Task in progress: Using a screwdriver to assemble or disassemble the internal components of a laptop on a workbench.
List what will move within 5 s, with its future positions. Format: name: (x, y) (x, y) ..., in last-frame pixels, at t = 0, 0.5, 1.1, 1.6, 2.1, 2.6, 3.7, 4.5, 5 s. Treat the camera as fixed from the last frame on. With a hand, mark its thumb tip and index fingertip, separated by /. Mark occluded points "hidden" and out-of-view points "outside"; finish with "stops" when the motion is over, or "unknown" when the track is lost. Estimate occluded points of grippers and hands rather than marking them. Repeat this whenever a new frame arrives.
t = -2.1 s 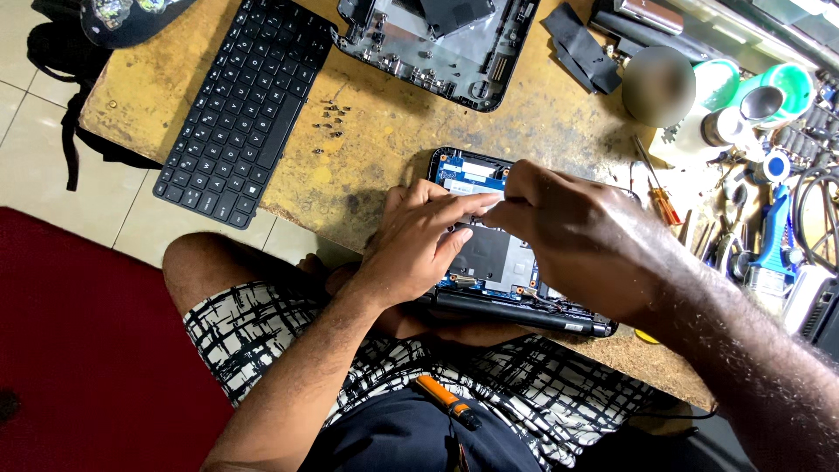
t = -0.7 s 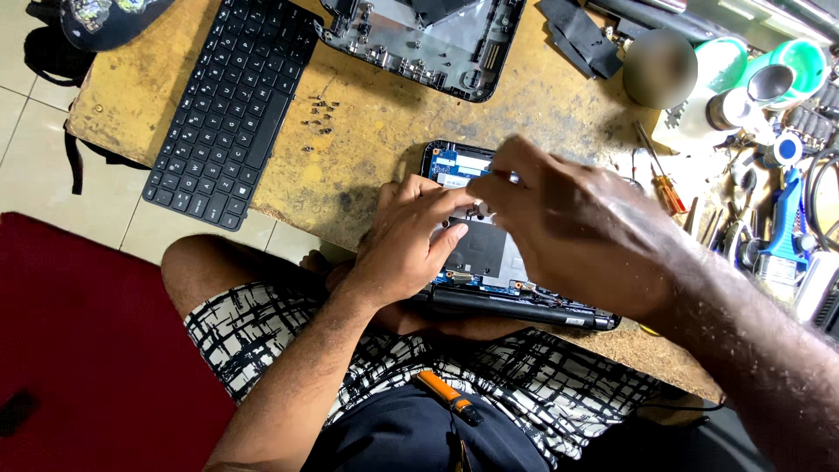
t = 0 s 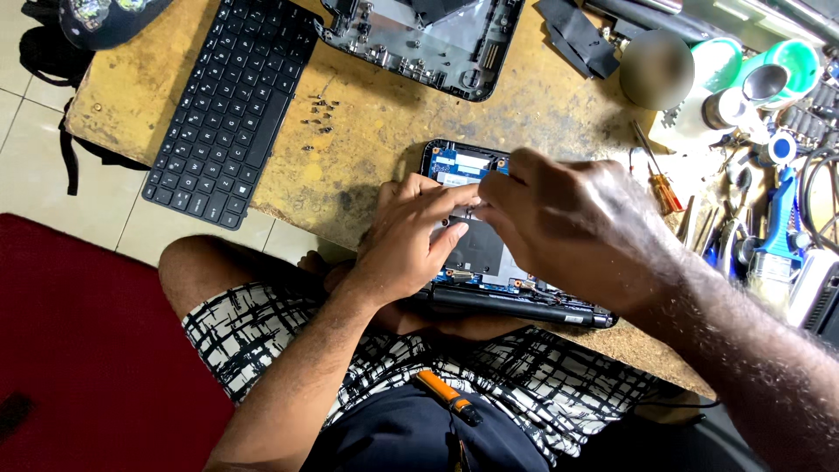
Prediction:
silver and black precision screwdriver: hidden hidden (502, 211) (648, 203) (654, 218) (644, 225) (567, 213) (527, 217) (521, 225)
left hand: (464, 228)/(477, 191) (466, 230)/(475, 197) (447, 64)/(448, 53) (435, 39)/(442, 57) (526, 210)/(520, 200) (512, 203)/(508, 205) (481, 224)/(509, 194) (543, 226)/(541, 207) (463, 231)/(469, 209)
right hand: (475, 210)/(498, 203) (475, 213)/(476, 193) (504, 208)/(485, 193) (616, 217)/(644, 186) (659, 220)/(730, 218) (633, 226)/(711, 227) (547, 224)/(561, 192) (559, 203)/(539, 206) (527, 227)/(533, 204)

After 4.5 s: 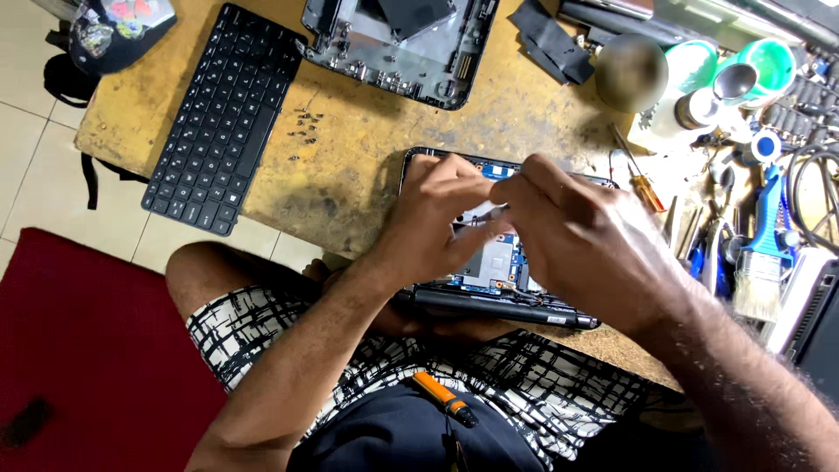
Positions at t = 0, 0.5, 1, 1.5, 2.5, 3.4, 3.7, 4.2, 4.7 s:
silver and black precision screwdriver: (490, 214) (486, 222) (489, 218) (491, 296) (521, 303) (523, 310) (514, 311) (523, 303) (532, 297)
left hand: (511, 223)/(510, 205) (433, 229)/(441, 208) (413, 253)/(421, 249) (432, 288)/(435, 276) (435, 288)/(432, 283) (437, 287)/(432, 279) (432, 270)/(432, 270) stops
right hand: (520, 199)/(500, 203) (493, 224)/(497, 201) (489, 225)/(481, 188) (487, 297)/(462, 270) (430, 319)/(450, 277) (430, 322)/(451, 273) (444, 300)/(452, 278) (464, 288)/(462, 279) (478, 292)/(459, 279)

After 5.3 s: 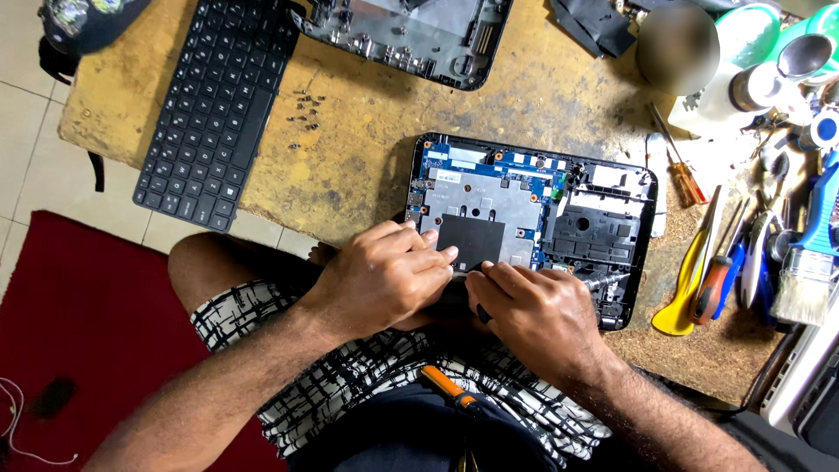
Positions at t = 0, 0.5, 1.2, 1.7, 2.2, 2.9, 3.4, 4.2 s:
silver and black precision screwdriver: (545, 298) (574, 303) (602, 289) (605, 285) (627, 295) (696, 324) (704, 349) (739, 367)
left hand: (446, 260)/(447, 270) (454, 299)/(455, 274) (462, 300)/(464, 287) (451, 114)/(447, 125) (441, 51)/(434, 41) (584, 284)/(572, 279) (574, 294)/(567, 287) (565, 288)/(572, 273)
right hand: (488, 294)/(471, 281) (500, 306)/(493, 288) (626, 297)/(608, 286) (605, 299)/(612, 278) (636, 309)/(637, 289) (699, 331)/(738, 326) (714, 360)/(739, 352) (704, 371)/(808, 390)

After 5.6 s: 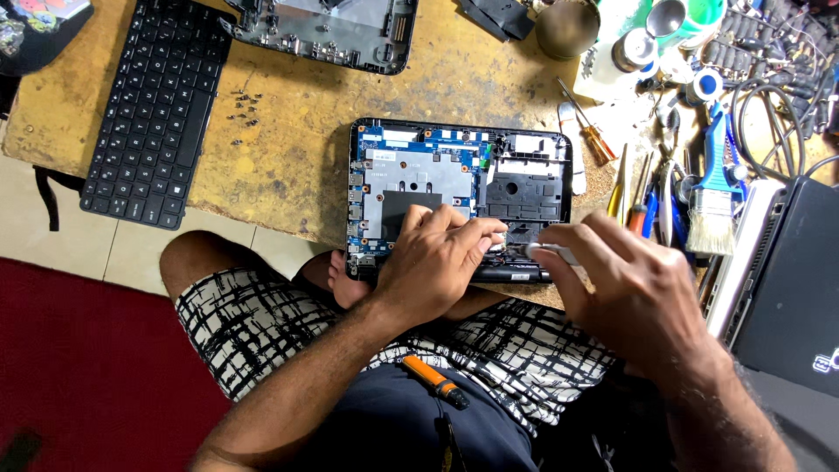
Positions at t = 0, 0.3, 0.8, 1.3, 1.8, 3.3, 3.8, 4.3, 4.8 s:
silver and black precision screwdriver: (557, 253) (534, 245) (532, 247) (614, 234) (541, 248) (537, 239) stops
left hand: (490, 244)/(502, 227) (489, 244)/(500, 229) (488, 246)/(501, 232) (491, 238)/(502, 218) (502, 242)/(494, 237) (506, 234)/(501, 231) (497, 224)/(499, 218) stops
right hand: (536, 256)/(541, 240) (526, 258)/(539, 231) (529, 262)/(511, 228) (584, 241)/(600, 217) (521, 252)/(521, 240) (521, 239)/(519, 232) stops

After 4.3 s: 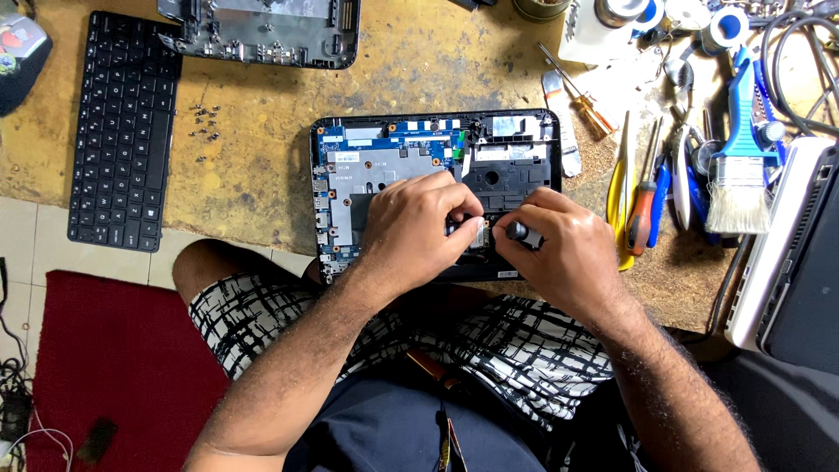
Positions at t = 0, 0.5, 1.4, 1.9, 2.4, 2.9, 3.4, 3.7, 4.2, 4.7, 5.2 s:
silver and black precision screwdriver: (524, 233) (523, 231) (528, 233) (529, 228) (490, 279) (498, 287) (527, 289) (524, 287) (526, 288) (519, 291) (519, 293)
left hand: (474, 220)/(473, 220) (478, 220)/(475, 225) (475, 223)/(475, 228) (436, 246)/(439, 241) (436, 253)/(435, 248) (446, 248)/(435, 254) (437, 248)/(432, 257) (433, 253)/(427, 254) (443, 257)/(438, 256) (445, 251)/(433, 254) (447, 251)/(433, 253)
right hand: (505, 233)/(504, 227) (505, 230)/(506, 227) (510, 231)/(504, 229) (503, 234)/(508, 227) (480, 272)/(469, 249) (470, 270)/(461, 247) (479, 269)/(463, 256) (477, 274)/(461, 255) (477, 278)/(466, 257) (493, 281)/(460, 261) (508, 284)/(457, 252)

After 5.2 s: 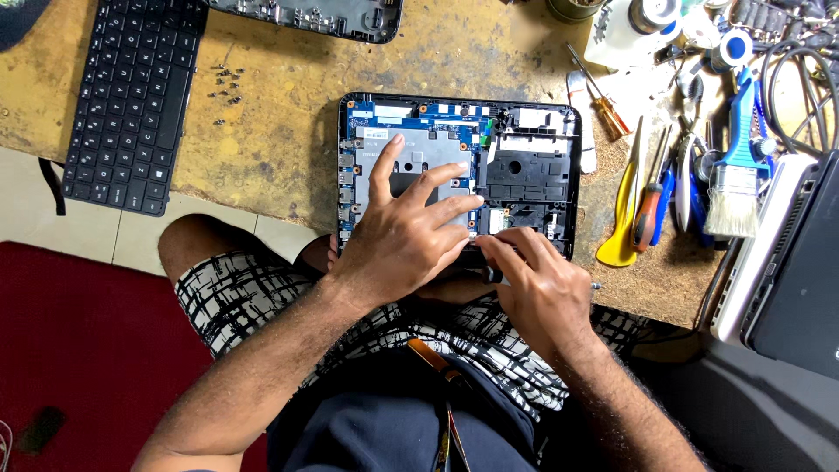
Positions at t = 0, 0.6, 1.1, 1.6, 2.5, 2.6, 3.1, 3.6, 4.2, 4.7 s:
silver and black precision screwdriver: (537, 279) (511, 274) (538, 280) (542, 278) (540, 279) (539, 277) (555, 262) (565, 251) (559, 261) (575, 259)
left hand: (471, 234)/(458, 235) (481, 230)/(473, 233) (469, 234)/(470, 237) (464, 229)/(458, 236) (469, 221)/(457, 238) (464, 218)/(456, 235) (466, 217)/(453, 233) (466, 219)/(456, 229) (475, 248)/(479, 244) (473, 258)/(474, 241)
right hand: (524, 272)/(480, 236) (512, 265)/(489, 237) (507, 252)/(485, 241) (489, 248)/(482, 239) (504, 269)/(481, 246) (503, 271)/(481, 242) (483, 241)/(483, 230) (491, 224)/(494, 243) (533, 259)/(507, 232) (524, 258)/(493, 236)

